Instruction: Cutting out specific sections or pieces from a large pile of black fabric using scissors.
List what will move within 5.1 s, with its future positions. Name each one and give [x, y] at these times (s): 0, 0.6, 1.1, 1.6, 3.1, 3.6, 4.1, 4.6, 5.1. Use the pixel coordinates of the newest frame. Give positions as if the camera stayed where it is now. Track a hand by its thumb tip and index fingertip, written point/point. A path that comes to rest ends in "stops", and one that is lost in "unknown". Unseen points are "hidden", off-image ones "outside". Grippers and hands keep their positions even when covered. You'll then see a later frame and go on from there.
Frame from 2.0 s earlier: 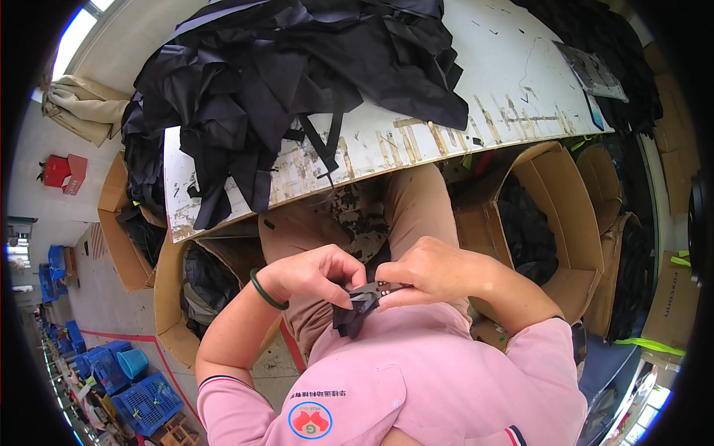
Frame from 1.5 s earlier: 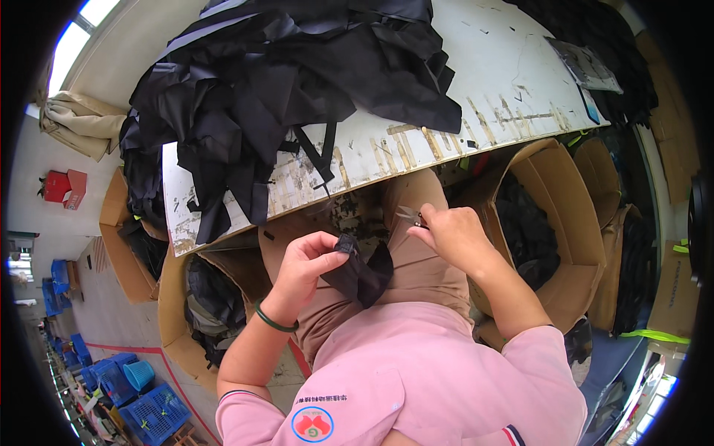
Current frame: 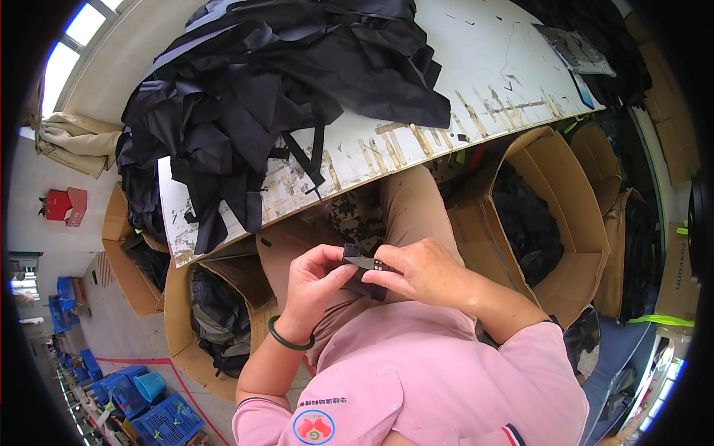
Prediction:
small metal thread snips: [370, 264] [400, 240] [389, 235] [384, 237] [440, 146] [439, 172] [433, 237] [498, 287] [495, 180]
black fabric piece: [364, 281] [380, 277] [386, 284] [385, 286] hidden hidden hidden hidden hidden
black fabric piece: hidden hidden hidden hidden [346, 193] [357, 247] [354, 218] [442, 272] [364, 244]
left hand: [350, 269]/[353, 257] [361, 274]/[363, 260] [366, 280]/[371, 266] [365, 281]/[370, 271] [379, 280]/[405, 267] [384, 315]/[394, 305] [325, 268]/[301, 233] [384, 305]/[387, 277] [297, 252]/[289, 221]
right hand: [371, 280]/[394, 270] [374, 249]/[375, 243] [372, 251]/[378, 258] [370, 254]/[376, 265] [436, 158]/[420, 159] [281, 177]/[285, 155] [376, 297]/[368, 237] [436, 342]/[423, 280] [447, 214]/[448, 175]

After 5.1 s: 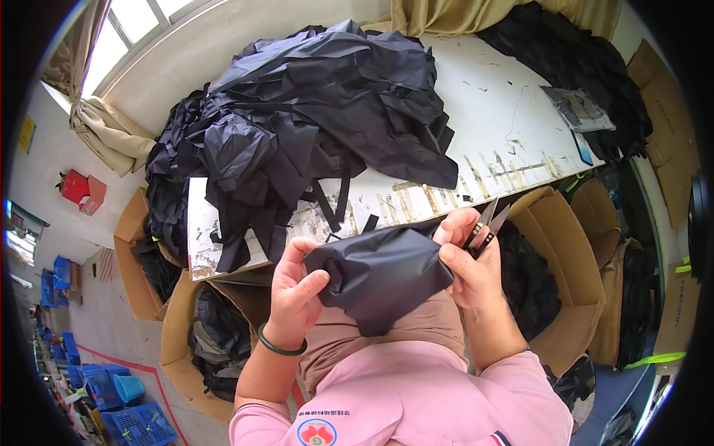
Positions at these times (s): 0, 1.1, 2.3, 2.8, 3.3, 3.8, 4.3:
small metal thread snips: [483, 231] [346, 260] [394, 251] [389, 262] [369, 294] stops
black fabric piece: [379, 274] [396, 248] [383, 305] [362, 285] [352, 269] stops
left hand: [325, 275]/[320, 251] [318, 271]/[304, 247] [364, 300]/[366, 291] [349, 289]/[344, 286] [349, 291]/[344, 289] [346, 289]/[342, 287] [355, 294]/[349, 292]
right hand: [444, 256]/[448, 227] [348, 273]/[357, 253] [373, 281]/[372, 269] [378, 280]/[385, 268] [359, 312]/[373, 309] [359, 315]/[375, 305] [360, 310]/[377, 301]

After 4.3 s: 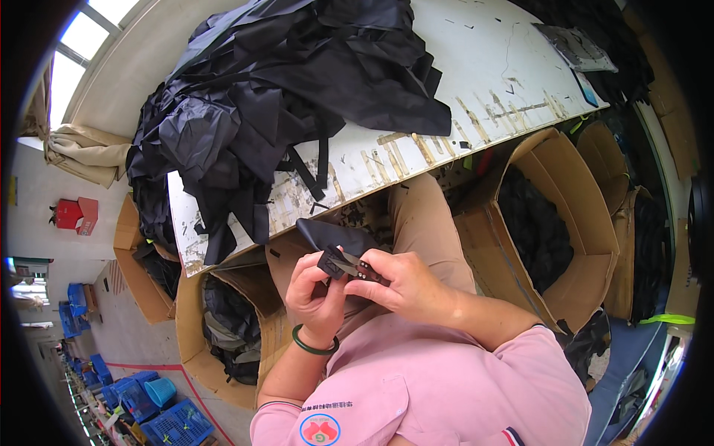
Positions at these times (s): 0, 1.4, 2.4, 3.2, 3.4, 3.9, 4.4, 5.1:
small metal thread snips: [361, 269] [379, 277] [391, 294] [382, 311] [386, 305] [378, 278] [378, 280] [500, 190]
black fabric piece: [335, 244] [364, 290] [373, 322] [376, 335] [376, 334] [367, 272] [367, 273] [423, 249]
left hand: [346, 271]/[338, 271] [347, 297]/[350, 290] [340, 313]/[349, 308] [350, 331]/[359, 328] [352, 331]/[362, 331] [357, 281]/[359, 274] [360, 286]/[362, 281] [316, 218]/[304, 193]
right hand: [350, 292]/[371, 277] [377, 301]/[399, 282] [394, 316]/[409, 296] [391, 327]/[400, 308] [394, 325]/[403, 304] [380, 299]/[396, 278] [379, 302]/[399, 282] [494, 215]/[498, 213]

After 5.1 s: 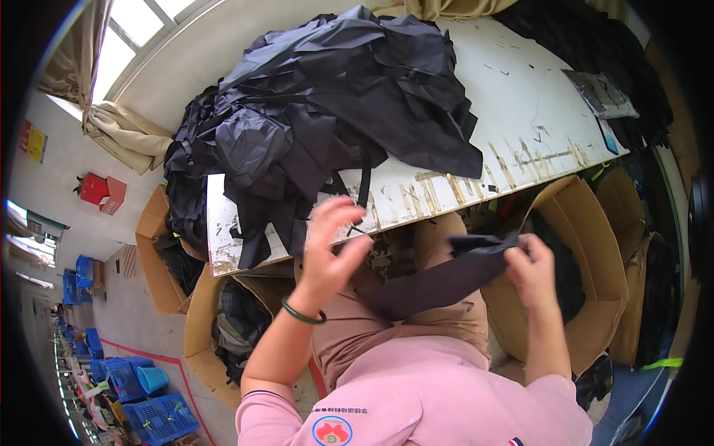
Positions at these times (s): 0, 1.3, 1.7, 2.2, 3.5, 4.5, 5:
small metal thread snips: [521, 231] [470, 338] [465, 229] [448, 234] [407, 290] [407, 255] [398, 257]
black fabric piece: [251, 143] [433, 316] [367, 244] [362, 255] [377, 322] [392, 305] [395, 318]
left hand: [356, 238]/[350, 214] [421, 343]/[429, 279] [378, 271]/[376, 240] [311, 259]/[308, 248] [396, 294]/[404, 289] [378, 292]/[374, 288] [383, 306]/[375, 303]
right hand: [513, 253]/[517, 252] [468, 354]/[464, 333] [451, 239]/[444, 234] [419, 256]/[435, 252] [393, 310]/[389, 299] [389, 275]/[388, 267] [392, 287]/[390, 276]

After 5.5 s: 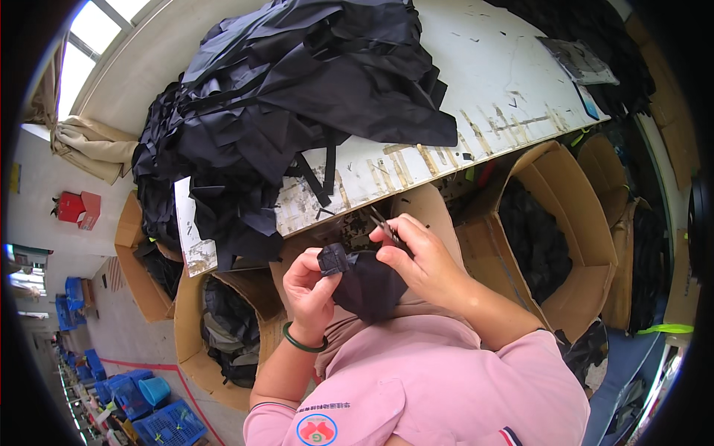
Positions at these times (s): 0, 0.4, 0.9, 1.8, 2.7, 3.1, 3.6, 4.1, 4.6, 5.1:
small metal thread snips: [387, 231] [361, 281] [360, 279] [369, 278] [380, 283] [386, 284] [394, 298] [396, 300] [396, 299] [403, 293]
black fabric piece: [366, 283] [359, 260] [364, 253] [368, 266] [377, 313] [375, 314] [367, 329] stops
left hand: [339, 276]/[329, 272] [337, 271]/[328, 272] [346, 279]/[337, 279] [350, 284]/[341, 284] [355, 303]/[350, 294] [355, 305]/[353, 298] [347, 315]/[355, 306] [347, 320]/[357, 312] stops
right hand: [377, 251]/[383, 233] [359, 297]/[368, 306] [348, 299]/[366, 290] [357, 294]/[375, 295] [379, 304]/[398, 286] [386, 302]/[402, 290] [397, 319]/[413, 300] [400, 321]/[416, 303] [403, 321]/[415, 300] [406, 316]/[416, 298]

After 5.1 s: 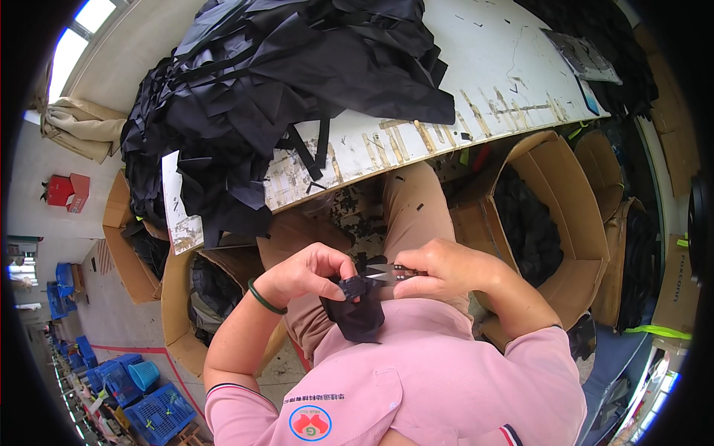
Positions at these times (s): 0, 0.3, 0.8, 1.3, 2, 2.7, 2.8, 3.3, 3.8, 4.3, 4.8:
small metal thread snips: [396, 272] [392, 282] [380, 287] [377, 289] [392, 263] [378, 260] [377, 260] [380, 249] [375, 250] [370, 250] [363, 251]
black fabric piece: [357, 312] [358, 313] [360, 319] [360, 319] [365, 306] [358, 284] [359, 285] [357, 282] [492, 210] [559, 213] hidden
black fabric piece: hidden hidden hidden hidden hidden hidden hidden hidden [216, 191] [215, 184] [308, 258]
left hand: [341, 300]/[351, 291] [343, 305]/[354, 296] [346, 306]/[356, 298] [348, 309]/[360, 300] [353, 301]/[360, 293] [353, 265]/[352, 259] [353, 265]/[353, 259] [353, 265]/[353, 256] [209, 175]/[177, 166] [165, 179]/[171, 165] [236, 263]/[305, 239]
right hand: [399, 296]/[410, 278] [398, 306]/[408, 288] [391, 305]/[405, 283] [389, 309]/[399, 285] [390, 284]/[409, 269] [376, 286]/[394, 270] [376, 286]/[393, 269] [378, 278]/[394, 262] [557, 201]/[556, 202] [581, 227]/[574, 226] [334, 278]/[321, 244]

